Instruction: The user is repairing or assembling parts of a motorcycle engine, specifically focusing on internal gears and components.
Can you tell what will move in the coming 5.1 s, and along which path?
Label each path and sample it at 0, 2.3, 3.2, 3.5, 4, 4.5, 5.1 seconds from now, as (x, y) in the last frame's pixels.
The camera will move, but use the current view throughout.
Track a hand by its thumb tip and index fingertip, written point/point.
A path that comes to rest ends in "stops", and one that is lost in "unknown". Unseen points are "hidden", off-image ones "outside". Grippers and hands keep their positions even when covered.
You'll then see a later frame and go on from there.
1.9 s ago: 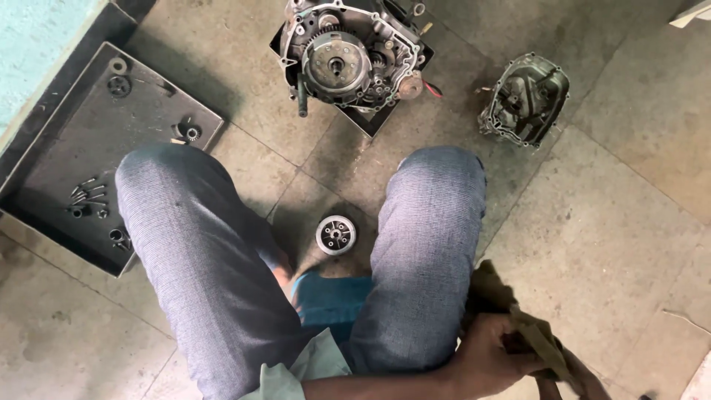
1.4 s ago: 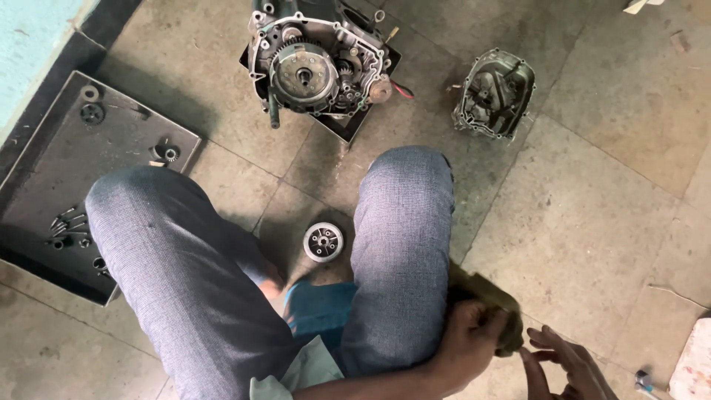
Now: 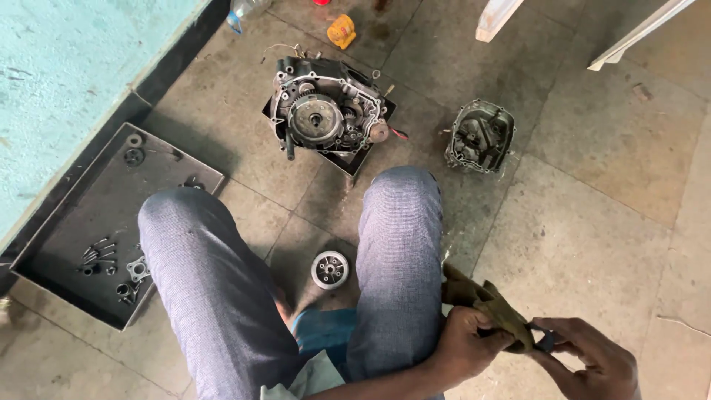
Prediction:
olive-green rag: (489, 309) hidden (297, 177) (317, 184) (306, 194) (298, 192) (300, 191)
small metal washer: (548, 341) (456, 203) (350, 117) (348, 115) (343, 113) stops
right hand: (532, 348)/(541, 318) (453, 208)/(474, 179) (340, 114)/(348, 100) (337, 114)/(346, 100) stops

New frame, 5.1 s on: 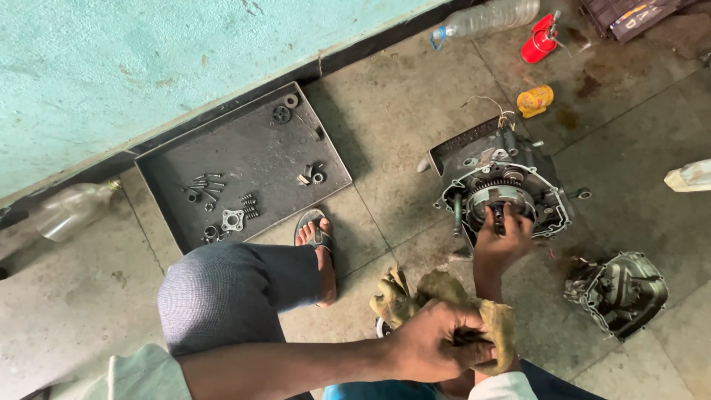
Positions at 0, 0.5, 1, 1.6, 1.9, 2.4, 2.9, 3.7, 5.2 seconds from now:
olive-green rag: (450, 311) (431, 286) (382, 241) (371, 236) (366, 236) (369, 243) (370, 249) (369, 257) (369, 257)
small metal washer: (498, 214) (493, 215) (495, 212) (500, 210) (501, 212) (515, 226) (507, 222) (504, 219) hidden
clutch basket with ring gear: (500, 203) (500, 203) (500, 203) (500, 203) (500, 203) (500, 203) (500, 203) (500, 203) (505, 220)
left hand: (491, 358)/(485, 352) (421, 310)/(432, 305) (389, 270)/(390, 261) (392, 270)/(392, 268) (389, 277)/(390, 277) (392, 285)/(393, 282) (381, 304)/(384, 295) (382, 317)/(384, 301) (482, 230)/(473, 191)
right hand: (486, 209)/(507, 203) (484, 210)/(504, 202) (483, 209)/(502, 201) (488, 208)/(510, 199) (491, 213)/(509, 204) (511, 225)/(514, 217) (508, 226)/(513, 215) (498, 227)/(510, 218) (516, 248)/(532, 239)

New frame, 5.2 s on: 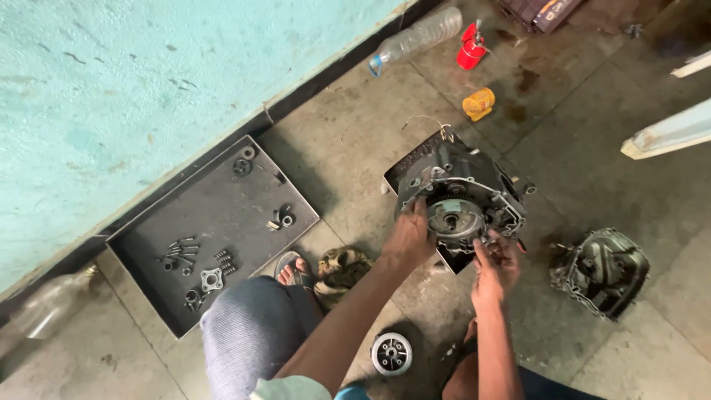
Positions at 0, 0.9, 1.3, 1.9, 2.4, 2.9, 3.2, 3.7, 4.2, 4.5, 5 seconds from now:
clutch basket with ring gear: (454, 219) (450, 224) (453, 224) (458, 256) (443, 396) outside outside outside outside outside outside
left hand: (434, 233)/(420, 195) (433, 227)/(431, 201) (435, 227)/(434, 199) (438, 257)/(436, 229) (432, 397)/(428, 354) (381, 382)/(410, 371) (363, 387)/(397, 378) outside/(383, 352) outside/(388, 351) outside/(389, 384) outside/(395, 370)
right hand: (476, 244)/(492, 232) (453, 229)/(474, 215) (456, 229)/(471, 217) (467, 259)/(487, 245) outside/(505, 351) outside outside outside outside outside outside/(427, 398)

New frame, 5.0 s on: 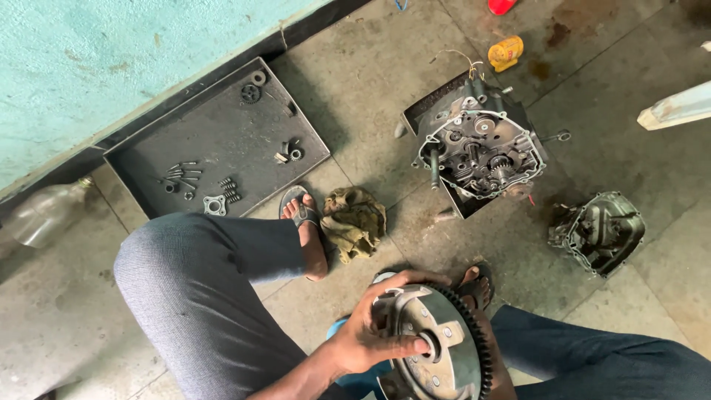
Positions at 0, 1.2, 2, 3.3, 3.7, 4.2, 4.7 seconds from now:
small metal washer: hidden hidden (465, 211) (469, 179) (469, 166) stops
clutch basket with ring gear: (431, 342) (409, 310) (401, 308) (396, 304) (393, 300) (390, 296) (388, 297)
left hand: (424, 349)/(424, 276) (399, 311)/(390, 269) (393, 310)/(390, 261) (390, 303)/(385, 258) (385, 300)/(376, 267) stops
right hand: (464, 354)/(439, 318) (461, 236)/(470, 231) (474, 215)/(475, 209) (475, 173)/(479, 180) (461, 167)/(474, 171) (458, 163)/(472, 162) (459, 159)/(473, 161)

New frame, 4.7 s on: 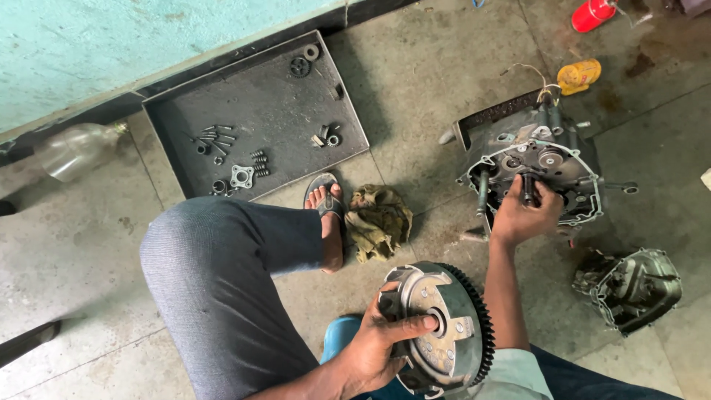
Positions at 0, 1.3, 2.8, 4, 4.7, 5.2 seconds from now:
right hand: (518, 179)/(534, 185) (524, 200)/(540, 191) (520, 181)/(539, 187) (520, 184)/(536, 188) (518, 180)/(532, 178) (520, 178)/(534, 179)

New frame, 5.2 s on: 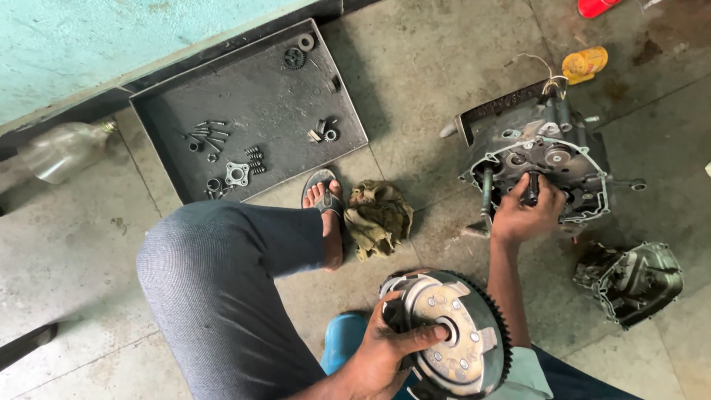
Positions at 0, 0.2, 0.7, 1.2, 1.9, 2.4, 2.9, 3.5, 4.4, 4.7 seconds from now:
clutch basket with ring gear: (448, 332) (443, 331) (440, 334) (479, 306) (550, 223) (542, 221) (543, 229) (541, 219) (544, 207) (544, 205)
left hand: (441, 334)/(429, 288) (441, 334)/(430, 293) (441, 333)/(434, 296) (486, 316)/(480, 277) (540, 227)/(562, 191) (527, 218)/(551, 190) (517, 227)/(546, 201) (524, 218)/(535, 188) (529, 207)/(533, 178) (529, 203)/(528, 174)
right hand: (526, 175)/(540, 176) (510, 201)/(531, 202) (504, 239)/(494, 249) (524, 324)/(518, 270) (539, 226)/(558, 217) (531, 221)/(561, 212) (536, 233)/(569, 218) (535, 222)/(564, 209) (542, 208)/(578, 194) (545, 206)/(579, 190)

